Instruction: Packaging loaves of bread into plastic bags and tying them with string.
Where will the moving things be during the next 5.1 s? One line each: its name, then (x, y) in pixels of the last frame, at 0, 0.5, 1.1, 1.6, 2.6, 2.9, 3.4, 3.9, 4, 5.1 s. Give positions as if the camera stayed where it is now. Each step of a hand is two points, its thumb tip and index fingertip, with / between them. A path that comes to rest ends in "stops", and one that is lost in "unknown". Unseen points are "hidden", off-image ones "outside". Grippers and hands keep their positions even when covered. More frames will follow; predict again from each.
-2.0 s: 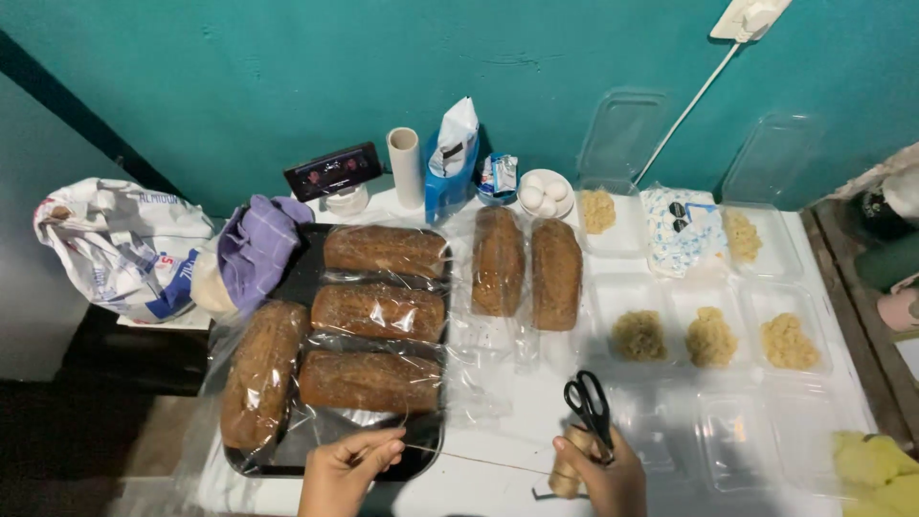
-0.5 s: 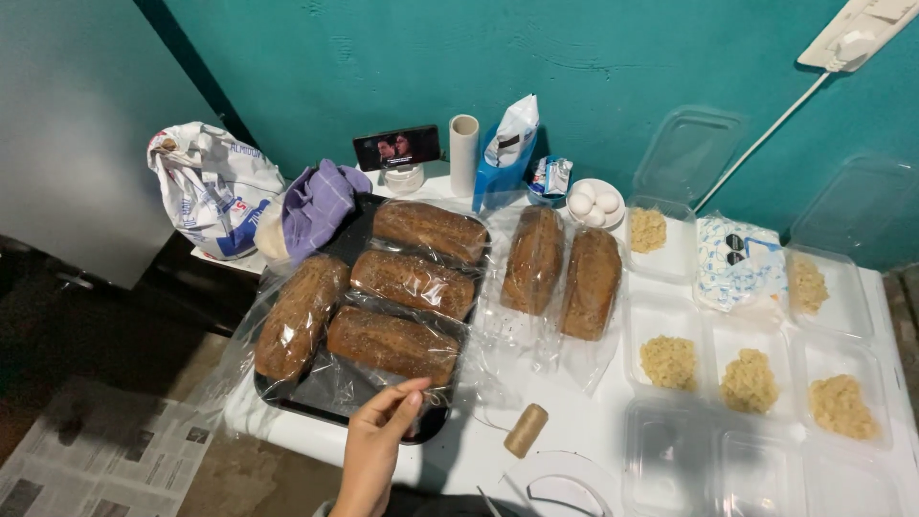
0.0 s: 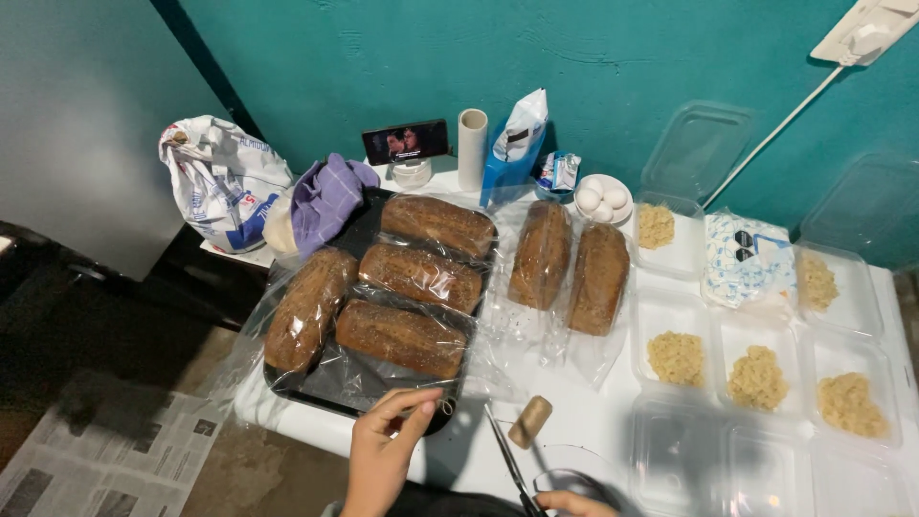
black-handled scissors: hidden (489, 473) (475, 468) (466, 473) (458, 453) (470, 461) (593, 449) (608, 440) stops
single cut piece of twine: hidden hidden hidden hidden hidden (425, 425) (474, 437) (496, 436) (492, 444) (563, 467)
left hand: (431, 408)/(438, 394) (436, 417)/(445, 401) (430, 432)/(439, 420) (427, 434)/(434, 421) (415, 428)/(423, 415) (408, 423)/(415, 410) (453, 429)/(466, 426) (479, 444)/(490, 442) (487, 451)/(496, 447) (518, 426)/(517, 423)

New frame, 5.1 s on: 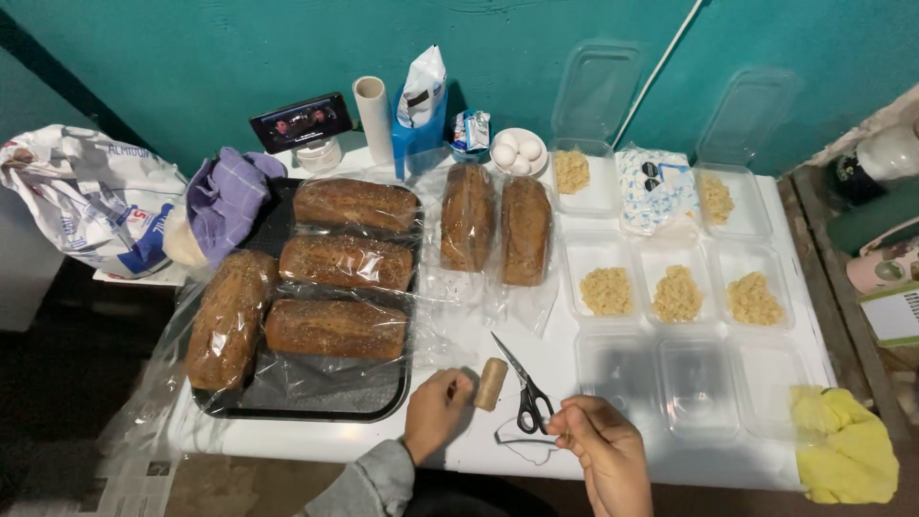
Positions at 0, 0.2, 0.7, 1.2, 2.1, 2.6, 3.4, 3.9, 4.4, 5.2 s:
black-handled scissors: (526, 388) (526, 388) (526, 388) (526, 388) (523, 400) (488, 416) (414, 450) stops
single cut piece of twine: (514, 416) (510, 416) (479, 369) (566, 369) (544, 352) stops
left hand: (468, 388)/(467, 386) (481, 399)/(478, 395) (469, 370)/(474, 368) (427, 355)/(432, 354) (372, 368)/(382, 368) (364, 381)/(376, 381) (330, 407)/(340, 399) (318, 409)/(327, 400) (313, 411)/(322, 402) (309, 417)/(316, 408)
right hand: (578, 413)/(567, 405) (546, 397)/(535, 394) (493, 375)/(485, 365) (596, 315)/(589, 311) (534, 439)/(556, 428) unknown

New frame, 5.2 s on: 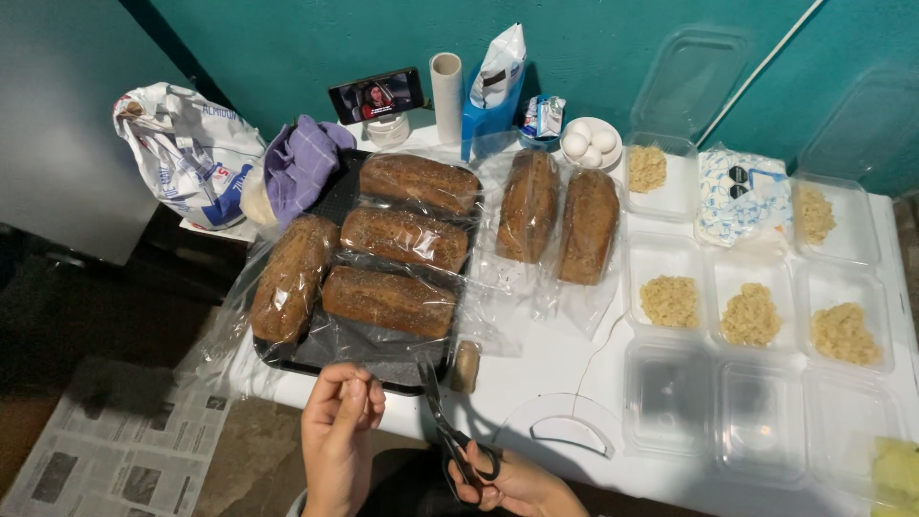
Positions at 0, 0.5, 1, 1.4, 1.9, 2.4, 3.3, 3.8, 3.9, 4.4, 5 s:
black-handled scissors: (449, 435) (529, 433) (532, 365) (546, 381) stops
bunch of cut twine pieces: hidden (301, 405) (370, 428) (413, 430) (432, 392) (442, 392) (455, 388) (450, 376) (441, 370) (442, 372) (482, 383)
left hand: (356, 385)/(364, 376) (280, 380)/(290, 375) (360, 412)/(372, 413) (386, 412)/(396, 408) (419, 386)/(428, 380) (424, 371)/(434, 366) (444, 373)/(451, 369) (425, 365)/(418, 344) (408, 358)/(394, 337) (372, 363)/(366, 347) (479, 397)/(478, 367)
right hand: (474, 439)/(462, 479) (519, 475)/(545, 470) (532, 401)/(541, 388) (418, 388)/(423, 381) (440, 390)/(434, 390) (451, 395)/(442, 398) (465, 392)/(459, 406) (480, 391)/(472, 400) (485, 388)/(479, 397) (511, 383)/(509, 386) (492, 383)/(494, 382)

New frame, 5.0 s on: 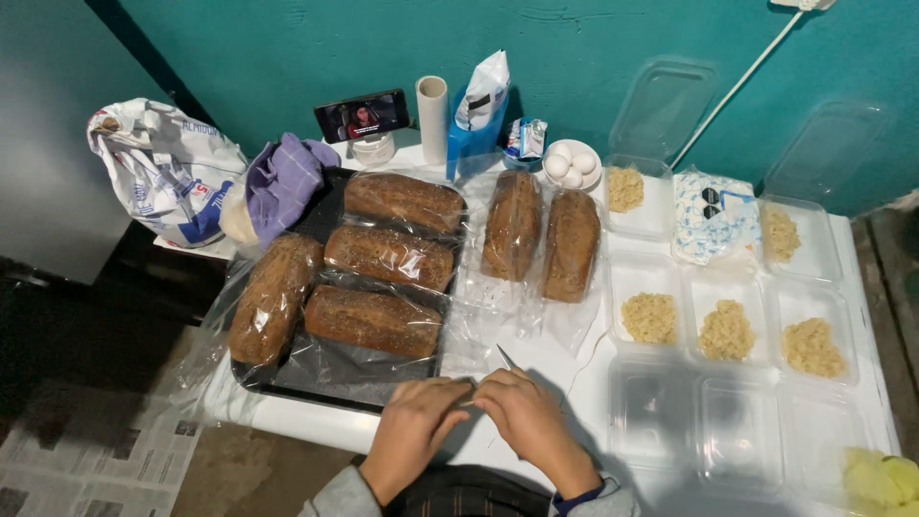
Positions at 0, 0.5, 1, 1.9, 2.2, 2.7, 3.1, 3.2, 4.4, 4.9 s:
black-handled scissors: (510, 362) (530, 400) (526, 454) (483, 450) (547, 415) (539, 366) (540, 377) stops
bunch of cut twine pieces: (468, 402) (470, 418) (446, 421) (433, 420) (424, 416) (421, 417) (422, 422) (425, 422) (465, 403) (523, 387)
left hand: (466, 416)/(464, 386) (453, 414)/(448, 412) (441, 415)/(436, 415) (430, 418)/(426, 416) (414, 416)/(408, 413) (411, 423)/(408, 419) (413, 424)/(416, 425) (413, 421)/(418, 421) (466, 404)/(477, 411) (503, 413)/(510, 410)
right hand: (478, 401)/(479, 401) (536, 435)/(555, 413) (542, 482)/(535, 474) (495, 480)/(495, 480) (538, 452)/(570, 457) (519, 413)/(512, 410) (477, 458)/(476, 450) (478, 441)/(480, 436) (471, 410)/(465, 396) (539, 378)/(538, 372)

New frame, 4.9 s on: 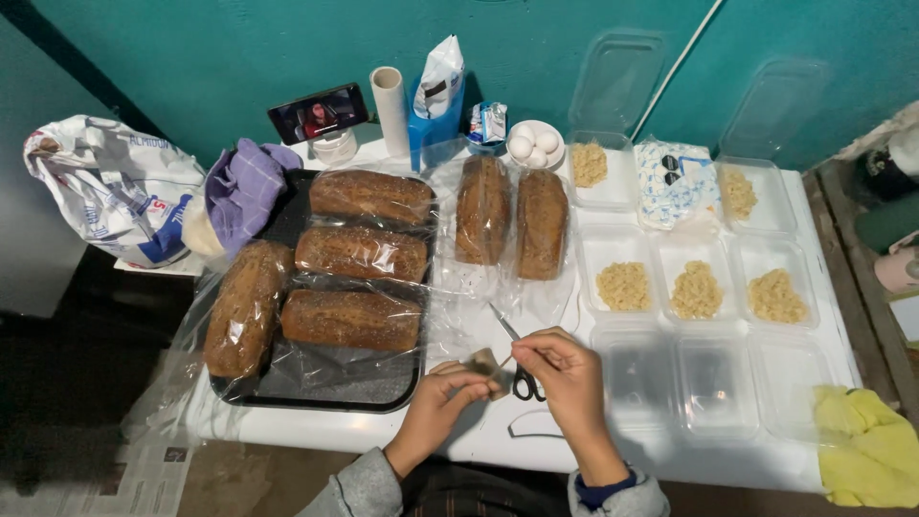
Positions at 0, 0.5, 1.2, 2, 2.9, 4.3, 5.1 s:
black-handled scissors: (518, 352) (518, 352) (518, 352) (537, 364) (509, 409) (570, 380) (523, 367)
spool of brown twine: (484, 368) (484, 368) (484, 368) (484, 368) (484, 368) (484, 368) (516, 342)
bunch of cut twine pieces: (504, 363) (532, 357) (438, 413) (411, 427) (426, 433) (423, 430) (409, 405)
left hand: (487, 391)/(493, 387) (505, 402)/(512, 387) (477, 378)/(479, 363) (454, 382)/(455, 371) (466, 387)/(466, 378) (461, 402)/(467, 389) (441, 392)/(453, 390)
right hand: (518, 352)/(517, 347) (555, 334)/(552, 330) (425, 492)/(403, 477) (550, 388)/(545, 390) (528, 429)/(520, 458) (555, 423)/(581, 410) (517, 377)/(518, 374)

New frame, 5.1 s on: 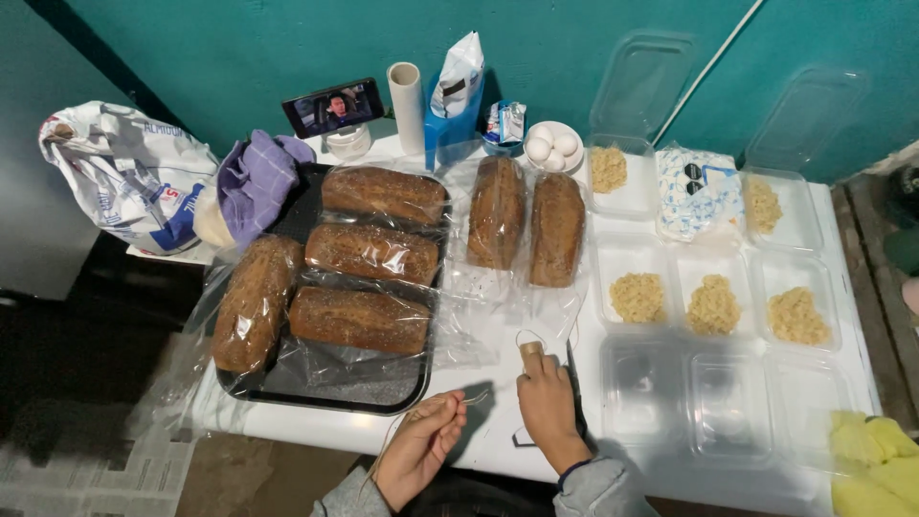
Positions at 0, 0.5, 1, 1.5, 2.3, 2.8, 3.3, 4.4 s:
spool of brown twine: (533, 359) (535, 353) (529, 358) (525, 362) (546, 374) (546, 374) hidden hidden
bunch of cut twine pieces: (416, 412) (418, 407) (416, 406) (416, 404) (445, 398) (455, 433) (496, 376) (484, 369)
left hand: (449, 400)/(462, 398) (445, 395)/(460, 392) (443, 394)/(456, 391) (442, 392)/(455, 389) (474, 386)/(482, 375) (478, 411)/(489, 398) (502, 407)/(501, 354) (468, 374)/(466, 368)
right hand: (527, 386)/(529, 383) (536, 381)/(528, 353) (536, 366)/(531, 356) (517, 377)/(513, 365) (495, 385)/(492, 368) (503, 383)/(492, 379) (508, 376)/(521, 342) (505, 380)/(500, 374)

